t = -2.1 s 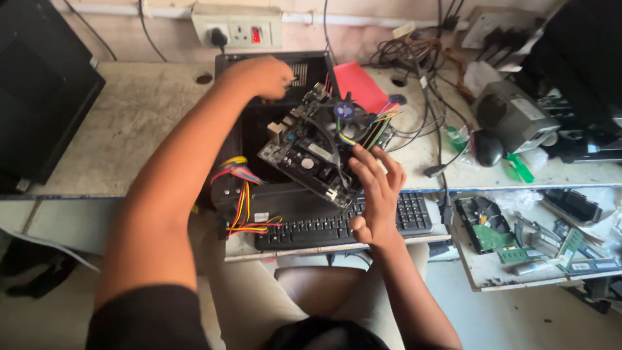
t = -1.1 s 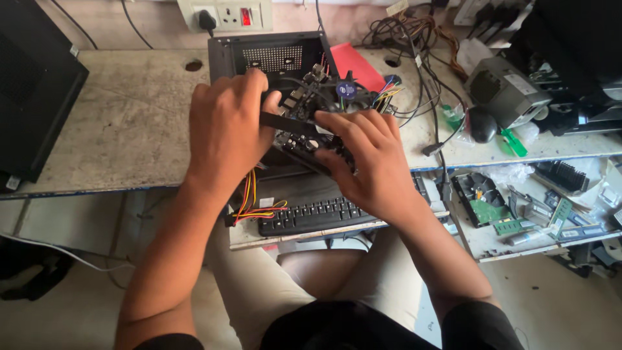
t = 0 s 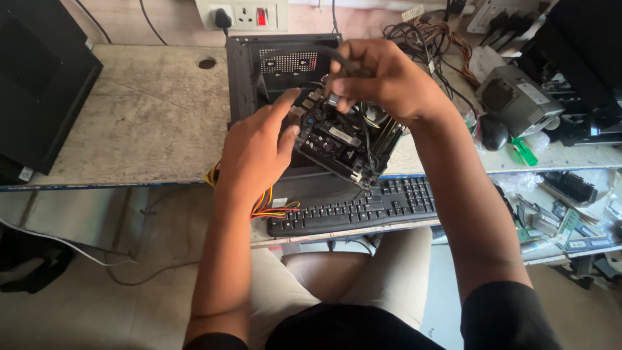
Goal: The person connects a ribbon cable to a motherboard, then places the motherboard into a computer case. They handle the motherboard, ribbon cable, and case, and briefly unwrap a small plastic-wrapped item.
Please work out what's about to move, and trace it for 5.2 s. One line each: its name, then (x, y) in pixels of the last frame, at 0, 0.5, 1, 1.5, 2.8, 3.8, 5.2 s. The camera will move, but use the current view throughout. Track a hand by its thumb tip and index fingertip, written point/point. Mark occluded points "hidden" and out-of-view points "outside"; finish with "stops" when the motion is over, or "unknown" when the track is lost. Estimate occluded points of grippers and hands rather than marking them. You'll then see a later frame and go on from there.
flat black ribbon cable: (306, 48) (310, 48) (309, 56) (306, 66) (331, 62) (364, 94) (372, 88)
left hand: (297, 127)/(296, 87) (297, 136)/(299, 100) (298, 138)/(298, 112) (299, 139)/(299, 109) (296, 135)/(300, 108) (291, 138)/(300, 116) (299, 157)/(304, 107)
right hand: (334, 87)/(336, 75) (348, 84)/(344, 68) (340, 98)/(343, 83) (327, 112)/(332, 99) (348, 107)/(354, 92) (414, 117)/(417, 110) (414, 100)/(423, 102)

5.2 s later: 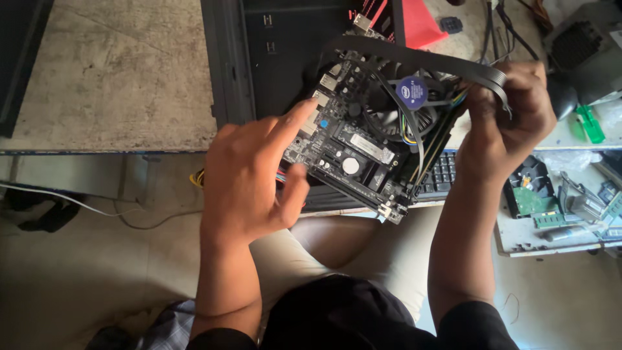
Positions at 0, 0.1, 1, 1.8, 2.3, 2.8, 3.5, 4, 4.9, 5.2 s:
black motherboard with CPU fan: (371, 124) (372, 124) (373, 123) (367, 137) (375, 129) (367, 120) (364, 118) (365, 118) (368, 117) (373, 114)
flat black ribbon cable: (413, 56) (414, 55) (415, 78) (318, 63) (310, 88) (301, 97) (295, 96) (299, 84) (316, 92) (329, 53)
left hand: (300, 171)/(310, 98) (329, 182)/(314, 100) (336, 189)/(313, 114) (335, 190)/(308, 107) (337, 186)/(308, 108) (334, 187)/(298, 117) (334, 185)/(299, 118) (338, 182)/(296, 108) (340, 176)/(302, 109) (342, 174)/(311, 102)
right hand: (474, 83)/(487, 85) (476, 83)/(487, 83) (478, 97)/(501, 96) (354, 143)/(360, 121) (352, 139)/(354, 121) (354, 156)/(345, 132) (344, 157)/(338, 138) (338, 147)/(344, 128) (338, 140)/(348, 117) (359, 116)/(370, 99)

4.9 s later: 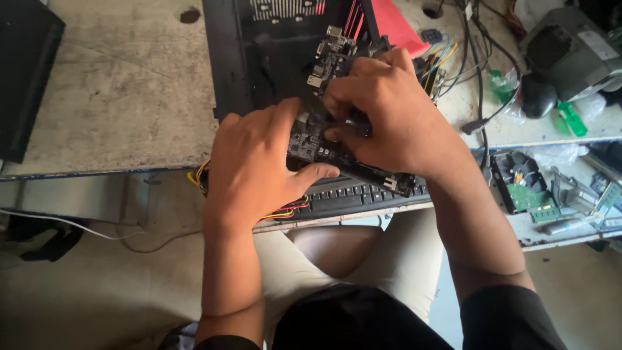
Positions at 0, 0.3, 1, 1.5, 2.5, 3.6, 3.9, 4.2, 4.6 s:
black motherboard with CPU fan: (360, 115) (364, 111) (366, 117) (367, 111) (365, 112) (369, 106) stops
flat black ribbon cable: (309, 95) (318, 57) (359, 42) (388, 2) (337, 50) (326, 78) stops
left hand: (337, 173)/(298, 111) (339, 171)/(306, 104) (339, 185)/(308, 121) (340, 174)/(307, 110) stops
right hand: (333, 139)/(340, 115) (350, 114)/(359, 96) (380, 118)/(403, 106) (431, 58)/(439, 41) (359, 106)/(371, 91) (343, 138)/(366, 133) (345, 140)/(369, 135) (350, 141)/(377, 132) (346, 147)/(380, 140)

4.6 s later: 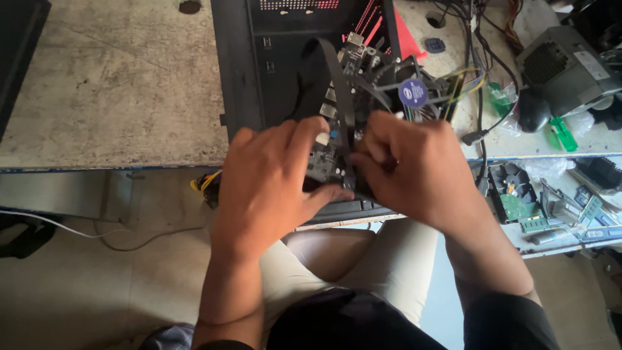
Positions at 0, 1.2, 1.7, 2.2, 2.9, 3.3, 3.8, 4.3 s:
black motherboard with CPU fan: (381, 119) (367, 125) (370, 130) (373, 127) (375, 128) (375, 123) (372, 127) (375, 129)
flat black ribbon cable: (339, 87) (345, 103) (332, 102) (329, 90) (333, 82) (317, 67) (335, 61) (335, 71)
left hand: (348, 193)/(322, 126) (335, 203)/(309, 137) (340, 193)/(307, 128) (344, 195)/(309, 128) (350, 180)/(314, 112) stops
right hand: (355, 161)/(393, 158) (360, 169)/(387, 176) (347, 164)/(365, 153) (354, 150)/(353, 150) (366, 153)/(338, 145) (348, 145)/(345, 145) (354, 144)/(350, 143) (368, 159)/(341, 137)

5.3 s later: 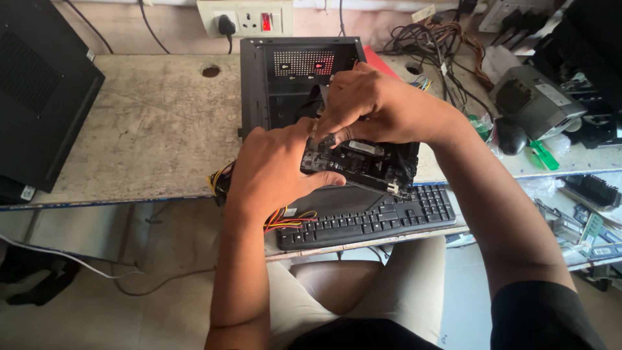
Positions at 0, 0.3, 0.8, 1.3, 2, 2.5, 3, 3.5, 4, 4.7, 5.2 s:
right hand: (332, 149)/(316, 140) (342, 152)/(322, 141) (344, 157)/(321, 144) (330, 127)/(324, 114) (334, 141)/(329, 131) (344, 95)/(343, 74) (343, 136)/(337, 127) (334, 141)/(332, 136) stops

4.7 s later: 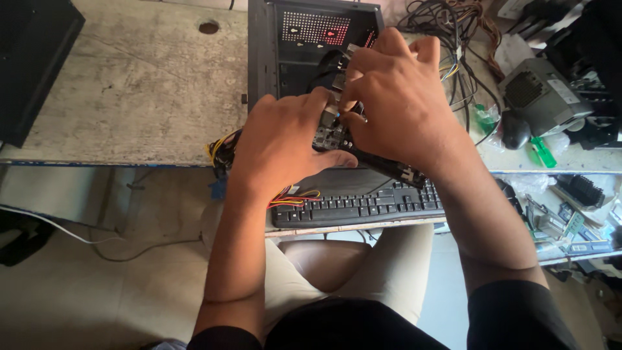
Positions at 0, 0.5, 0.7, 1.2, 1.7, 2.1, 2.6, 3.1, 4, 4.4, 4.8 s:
black motherboard with CPU fan: (374, 119) (374, 118) (374, 118) (376, 122) (374, 119) (374, 123) (378, 119) (382, 120) (380, 121) (382, 123) (391, 118)
flat black ribbon cable: (335, 56) (335, 57) (335, 57) (327, 64) (322, 73) (318, 80) (333, 61) (356, 67) (358, 80) stops
left hand: (357, 164)/(323, 108) (356, 164)/(325, 106) (357, 164)/(324, 107) (356, 166)/(325, 108) (356, 166)/(320, 101) (355, 166)/(322, 111) (358, 165)/(328, 108) (349, 180)/(338, 107) (341, 180)/(334, 117) (340, 179)/(336, 117) (346, 178)/(345, 115)
right hand: (350, 116)/(350, 116) (351, 118)/(351, 115) (349, 121)/(347, 118) (347, 118)/(344, 83) (341, 108)/(333, 82) (342, 110)/(339, 80) (347, 118)/(344, 96) (354, 169)/(350, 113) (349, 185)/(351, 138) (349, 183)/(355, 160) (382, 205)/(416, 145)

